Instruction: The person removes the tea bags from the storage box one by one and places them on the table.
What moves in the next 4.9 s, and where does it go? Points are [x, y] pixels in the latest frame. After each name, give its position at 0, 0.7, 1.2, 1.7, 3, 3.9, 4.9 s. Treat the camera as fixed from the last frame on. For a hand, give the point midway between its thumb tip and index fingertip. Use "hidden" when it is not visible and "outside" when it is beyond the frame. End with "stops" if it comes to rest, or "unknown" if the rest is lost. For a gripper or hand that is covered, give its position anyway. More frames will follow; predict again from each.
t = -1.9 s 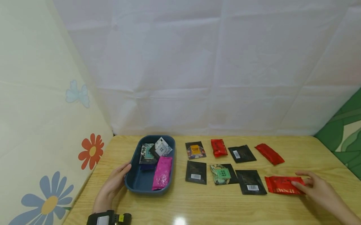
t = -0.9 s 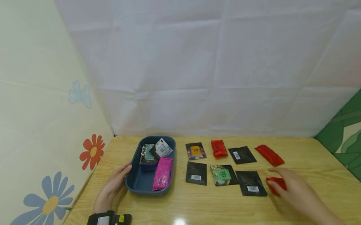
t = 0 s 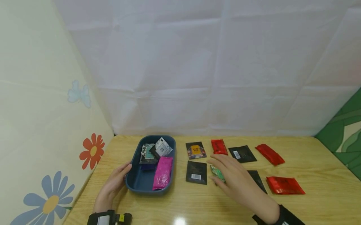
pink foil tea packet: [163, 173] [163, 173] [163, 173] [163, 173] [158, 174] [157, 167] [160, 165]
right hand: [216, 170] [188, 161] [173, 161] [163, 165] [164, 181] [165, 169] [167, 167]

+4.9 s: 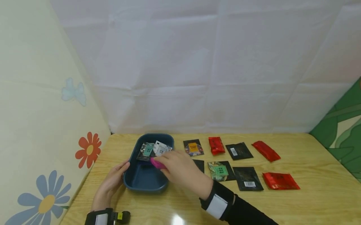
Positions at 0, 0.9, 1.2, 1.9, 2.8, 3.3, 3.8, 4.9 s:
pink foil tea packet: [158, 163] [186, 163] [192, 170] [195, 189] [194, 196] [195, 207] stops
right hand: [164, 165] [189, 175] [196, 186] [192, 213] [190, 224] outside [177, 210] [152, 178]

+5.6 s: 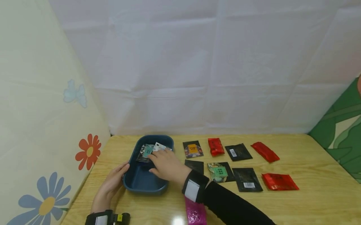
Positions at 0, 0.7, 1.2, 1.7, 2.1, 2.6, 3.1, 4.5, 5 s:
white patterned tea bag: [161, 147] [158, 146] [158, 145] [156, 144] [154, 144] hidden hidden [174, 183] [191, 200]
right hand: [156, 163] [162, 160] [163, 159] [163, 153] [162, 150] [168, 151] [173, 151] [188, 187] [202, 214]

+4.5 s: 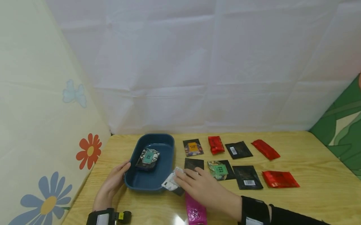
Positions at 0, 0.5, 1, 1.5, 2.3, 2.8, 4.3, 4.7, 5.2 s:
white patterned tea bag: [174, 181] [191, 198] [208, 200] [221, 205] [224, 207] [225, 207] [223, 209] stops
right hand: [189, 185] [202, 212] [219, 214] [231, 216] [238, 221] [240, 222] [205, 185] [193, 171] [174, 165]

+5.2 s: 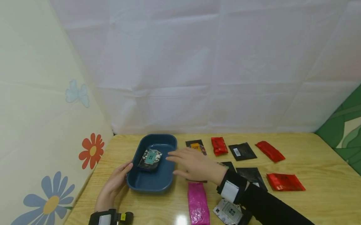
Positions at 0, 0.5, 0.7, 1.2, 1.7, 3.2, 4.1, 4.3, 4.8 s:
right hand: [177, 166] [163, 162] [159, 161] [153, 158] [150, 158] [156, 159] [166, 156] [167, 158] [168, 160]

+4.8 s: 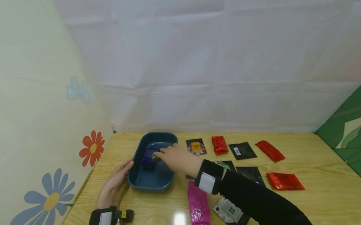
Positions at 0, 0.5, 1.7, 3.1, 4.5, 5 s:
dark floral tea bag with teal label: [155, 156] [164, 164] [187, 177] [227, 195] [258, 210] [260, 212]
right hand: [168, 159] [175, 164] [199, 177] [234, 206] [264, 219] [266, 220]

